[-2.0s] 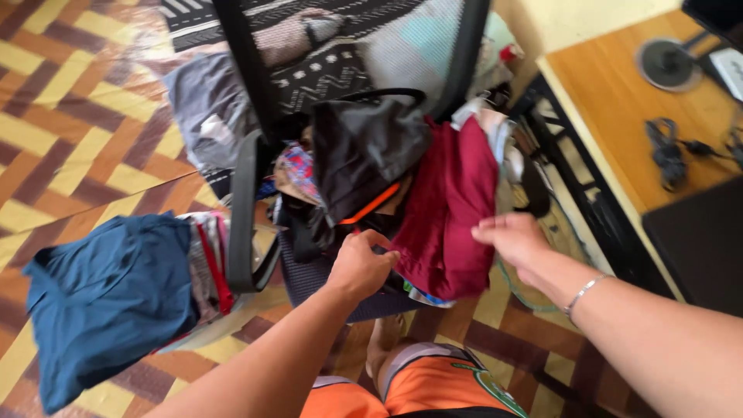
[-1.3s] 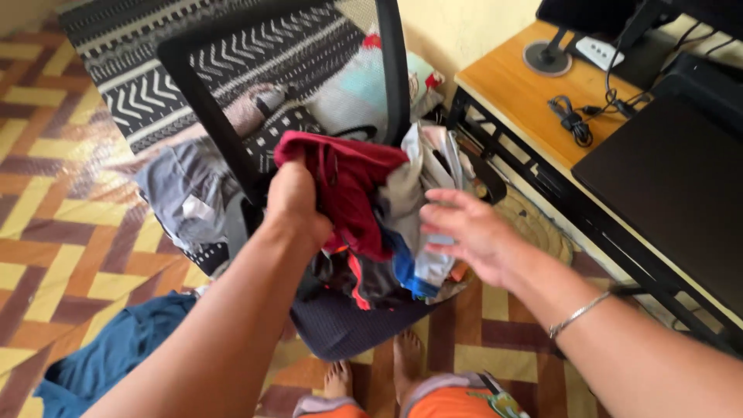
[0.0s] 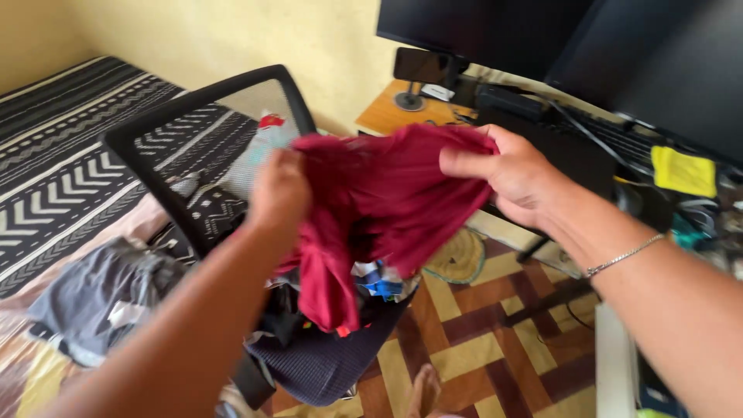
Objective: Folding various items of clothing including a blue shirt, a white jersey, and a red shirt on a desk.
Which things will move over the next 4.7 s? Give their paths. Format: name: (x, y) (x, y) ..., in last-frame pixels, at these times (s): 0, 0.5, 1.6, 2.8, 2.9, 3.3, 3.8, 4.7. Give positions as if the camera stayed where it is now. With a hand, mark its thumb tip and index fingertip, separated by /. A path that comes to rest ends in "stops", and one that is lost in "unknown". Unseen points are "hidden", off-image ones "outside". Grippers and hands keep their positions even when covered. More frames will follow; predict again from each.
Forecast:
red T-shirt: (381, 200) (397, 203) (527, 252) (517, 233) (510, 234) (526, 259) (617, 86) (512, 181)
left hand: (290, 154)/(300, 161) (303, 131)/(306, 114) (514, 244)/(506, 267) (410, 126)/(424, 118) (406, 120)/(426, 121) (397, 118)/(406, 153) outside (385, 181)/(383, 190)
right hand: (458, 136)/(449, 129) (579, 137)/(575, 124) (611, 207)/(580, 199) (732, 266)/(711, 248) outside outside/(727, 266) outside (667, 275)/(650, 263)

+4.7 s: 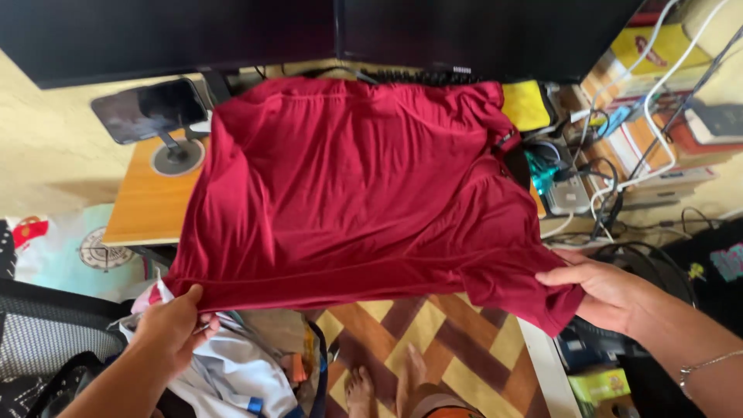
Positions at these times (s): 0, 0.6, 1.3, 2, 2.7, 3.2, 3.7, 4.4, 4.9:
red T-shirt: (360, 195) (357, 189) (359, 172) (349, 172) (356, 181) (348, 179) (351, 188) (345, 198) (353, 183)
left hand: (197, 287)/(202, 296) (158, 275)/(140, 264) (219, 210)/(218, 199) (207, 182)/(196, 189) (273, 113)/(272, 93) (283, 102)/(280, 96) (263, 158)/(264, 156) (238, 137)/(240, 135) (241, 122)/(239, 107)
right hand: (542, 274)/(524, 255) (583, 255)/(568, 248) (518, 189)/(522, 175) (461, 180)/(461, 165) (481, 110)/(497, 103) (476, 118)/(483, 113) (502, 154)/(498, 145) (463, 142)/(465, 132) (483, 113)/(495, 97)

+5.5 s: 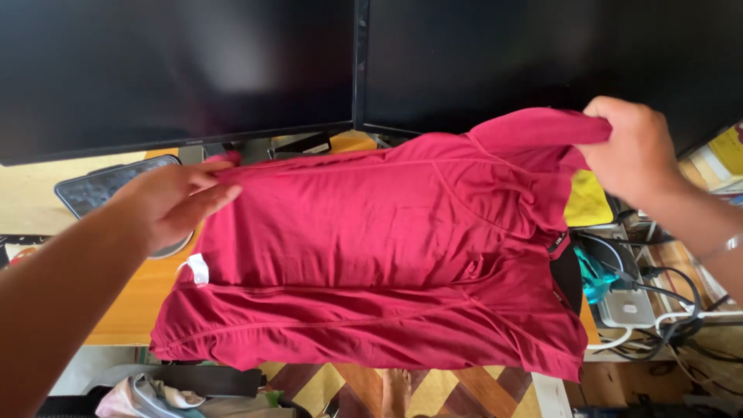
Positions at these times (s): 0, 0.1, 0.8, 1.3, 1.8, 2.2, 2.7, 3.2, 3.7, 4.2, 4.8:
red T-shirt: (374, 258) (375, 263) (365, 283) (363, 280) (364, 268) (360, 275) (360, 282) (425, 277) (445, 259) (473, 267) (491, 263)
left hand: (216, 177)/(229, 170) (193, 186)/(208, 181) (161, 262)/(163, 252) (141, 285)/(143, 281) (174, 240)/(197, 283) (177, 279)/(184, 308) (162, 243)/(159, 241) (449, 337)/(429, 270) (426, 285)/(406, 231) (547, 198)/(551, 185) (566, 221)/(545, 195)
right hand: (569, 155)/(572, 137) (580, 181)/(579, 166) (555, 276)/(550, 266) (561, 290)/(545, 282) (403, 298)/(389, 285) (398, 329)/(389, 319) (406, 323)/(391, 309) (469, 319)/(463, 303) (584, 271)/(579, 288) (586, 279)/(579, 296) (619, 280)/(612, 283)

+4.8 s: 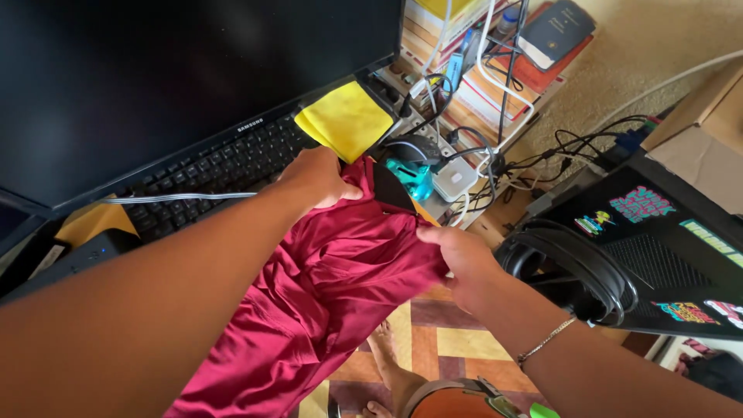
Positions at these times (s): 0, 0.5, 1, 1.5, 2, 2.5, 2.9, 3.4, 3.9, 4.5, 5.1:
red T-shirt: (313, 284) (286, 291) (159, 371) (186, 357) (199, 324) (212, 328) (205, 340) (202, 334) (204, 340) (209, 339) (217, 333)
left hand: (358, 198)/(333, 178) (312, 172)/(312, 152) (22, 408)/(40, 343) outside (109, 354)/(74, 332) (65, 351)/(73, 351) (21, 342)/(52, 334) (63, 359)/(26, 357) outside outside (82, 352)/(76, 378)
right hand: (422, 231)/(423, 233) (397, 217)/(399, 209) outside (226, 377)/(183, 344) (241, 348)/(248, 303) (248, 269)/(257, 262) (230, 232)/(247, 235) (231, 251)/(240, 212) (265, 291)/(276, 273) (306, 368)/(301, 343) (231, 258)/(253, 244)

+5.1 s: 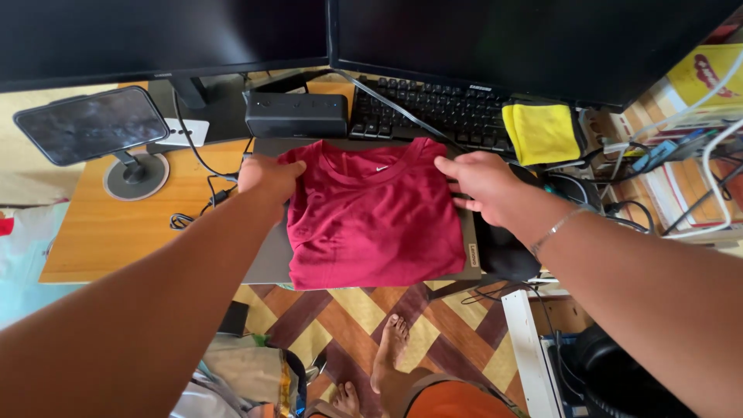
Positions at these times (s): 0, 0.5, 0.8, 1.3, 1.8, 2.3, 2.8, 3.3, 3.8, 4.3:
red T-shirt: (374, 215) (378, 219) (368, 200) (371, 214) (359, 221) (359, 221) (359, 221) (364, 240) (364, 256) (336, 325)
left hand: (305, 165)/(286, 181) (290, 145)/(298, 158) (283, 148)/(300, 155) (287, 157)/(303, 163) (350, 209)/(327, 167) (347, 288)/(325, 235) (324, 288)/(317, 308) (315, 298)/(320, 298) (323, 293)/(328, 282) (280, 387)/(279, 356)
right hand: (438, 163)/(447, 166) (452, 144)/(431, 164) (430, 128)/(405, 135) (437, 155)/(428, 153) (371, 219)/(392, 169) (392, 292)/(390, 240) (434, 282)/(436, 289) (416, 297)/(418, 302) (415, 295)/(415, 289) (392, 376)/(382, 344)

